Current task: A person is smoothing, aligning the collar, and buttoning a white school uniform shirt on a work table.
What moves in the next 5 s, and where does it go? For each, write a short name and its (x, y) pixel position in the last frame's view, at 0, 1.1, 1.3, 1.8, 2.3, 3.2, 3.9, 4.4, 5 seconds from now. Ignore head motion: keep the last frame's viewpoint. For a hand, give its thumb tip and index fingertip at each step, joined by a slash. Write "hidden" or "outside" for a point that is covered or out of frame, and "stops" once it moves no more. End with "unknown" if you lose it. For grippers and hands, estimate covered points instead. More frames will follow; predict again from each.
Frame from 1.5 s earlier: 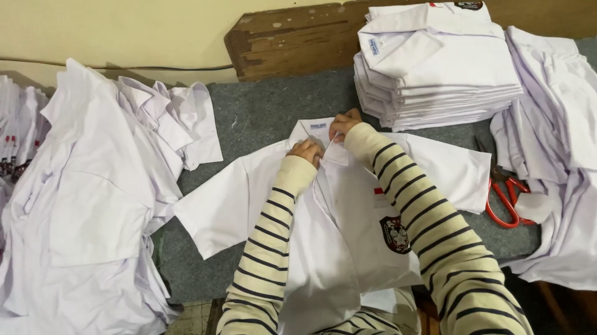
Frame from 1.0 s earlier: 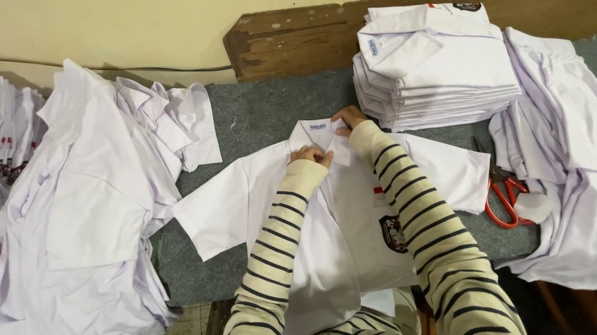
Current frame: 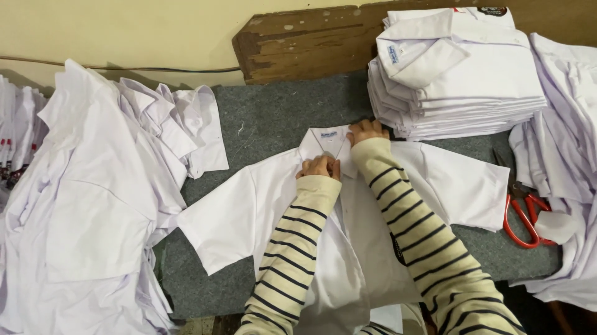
left hand: (340, 163)/(332, 167) (331, 144)/(314, 125) (330, 147)/(309, 129) (331, 178)/(333, 170) (337, 180)/(329, 172) (330, 185)/(332, 175) (328, 177)/(323, 171) (328, 173)/(326, 167) (326, 175)/(325, 166)
right hand: (348, 135)/(353, 130) (329, 147)/(334, 130) (330, 145)/(335, 130) (340, 169)/(332, 158) (359, 155)/(366, 144) (330, 174)/(340, 177) (339, 175)/(341, 184) (337, 172)/(338, 182) (337, 174)/(335, 183)

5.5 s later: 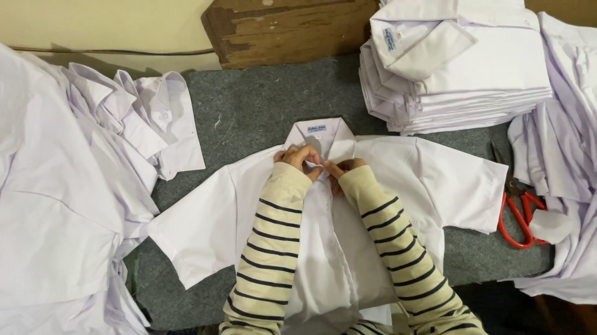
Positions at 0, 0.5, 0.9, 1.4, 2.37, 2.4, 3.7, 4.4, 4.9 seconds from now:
left hand: (320, 172)/(314, 164) (319, 170)/(311, 164) (319, 171)/(311, 166) (318, 171)/(311, 167) (319, 171)/(313, 167) (319, 171)/(313, 167) (308, 157)/(314, 151) stops
right hand: (324, 163)/(328, 177) (332, 167)/(334, 177) (327, 169)/(334, 172) (327, 168)/(331, 175) (326, 168)/(330, 174) (325, 168)/(330, 174) (327, 168)/(340, 170) (332, 175)/(332, 173) (322, 170)/(322, 169)

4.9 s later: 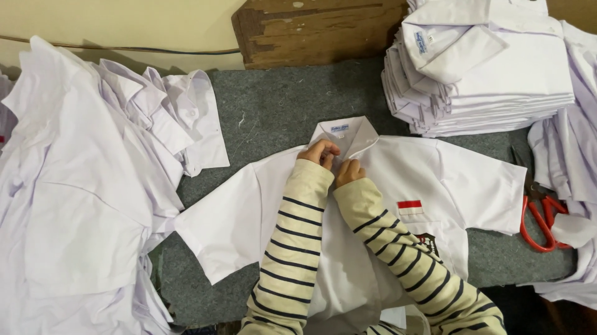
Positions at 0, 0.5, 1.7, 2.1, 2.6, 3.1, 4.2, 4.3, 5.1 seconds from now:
left hand: (332, 156)/(337, 150) (333, 156)/(339, 150) (331, 155)/(337, 150) (331, 155)/(337, 150) (333, 155)/(339, 151) (335, 159)/(342, 154) (348, 172)/(343, 167) (345, 174)/(343, 170) (346, 169)/(346, 164)
right hand: (339, 170)/(340, 168) (353, 170)/(353, 169) (350, 167)/(355, 166) (350, 172)/(354, 170) (354, 176)/(358, 175) (347, 168)/(354, 166) (352, 170)/(351, 162) stops

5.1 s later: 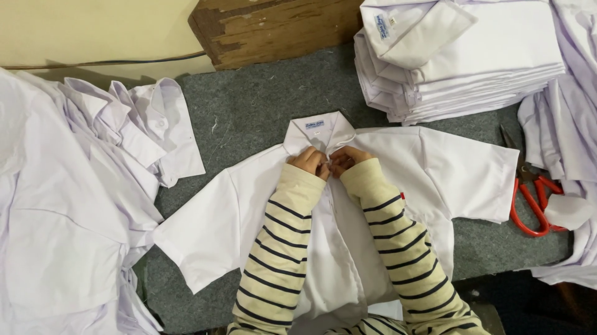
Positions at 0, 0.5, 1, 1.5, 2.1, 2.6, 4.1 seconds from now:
left hand: (325, 167)/(324, 162) (326, 165)/(323, 162) (327, 165)/(323, 162) (324, 163)/(320, 160) (323, 165)/(320, 163) (316, 159)/(312, 159) (341, 170)/(324, 163)
right hand: (333, 170)/(332, 159) (332, 165)/(333, 157) (331, 167)/(333, 158) (329, 169)/(333, 160) (327, 169)/(332, 161) (355, 147)/(358, 147) (348, 123)/(352, 110)

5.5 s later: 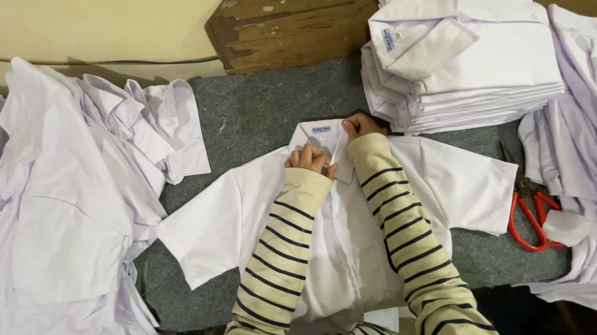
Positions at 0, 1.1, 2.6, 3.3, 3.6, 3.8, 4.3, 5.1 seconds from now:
left hand: (337, 168)/(324, 168) (318, 164)/(310, 163) (320, 154)/(311, 152) (329, 164)/(324, 167) (326, 164)/(322, 166) (327, 165)/(322, 165) (327, 166)/(321, 142) (329, 166)/(316, 135)
right hand: (342, 120)/(346, 124) (323, 173)/(326, 163) (325, 154)/(326, 146) (340, 127)/(343, 123) (339, 122)/(345, 122) (330, 127)/(341, 123) (342, 111)/(347, 120) (352, 108)/(350, 114)

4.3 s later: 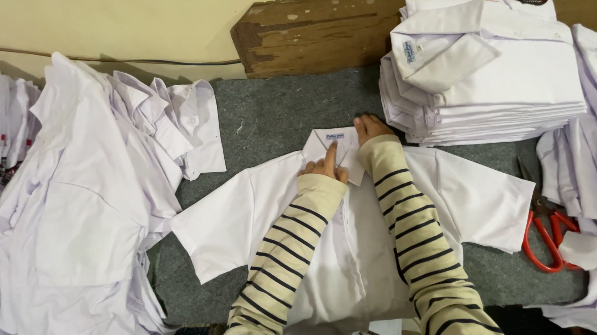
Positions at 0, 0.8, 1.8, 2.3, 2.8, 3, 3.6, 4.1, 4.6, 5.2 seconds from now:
left hand: (340, 170)/(335, 147) (341, 170)/(331, 140) (337, 156)/(333, 138) (336, 156)/(329, 135) (335, 156)/(332, 134) (335, 156)/(328, 133) (333, 149)/(329, 132) (349, 167)/(335, 142) (347, 168)/(338, 154) (334, 152)/(326, 153)
right hand: (357, 118)/(361, 127) (368, 115)/(365, 122) (358, 137)/(345, 135) (355, 134)/(349, 130) (354, 151)/(338, 143) (357, 152)/(344, 142) (361, 142)/(354, 135) (353, 152)/(353, 137) (359, 141)/(351, 144) (357, 147)/(349, 149)

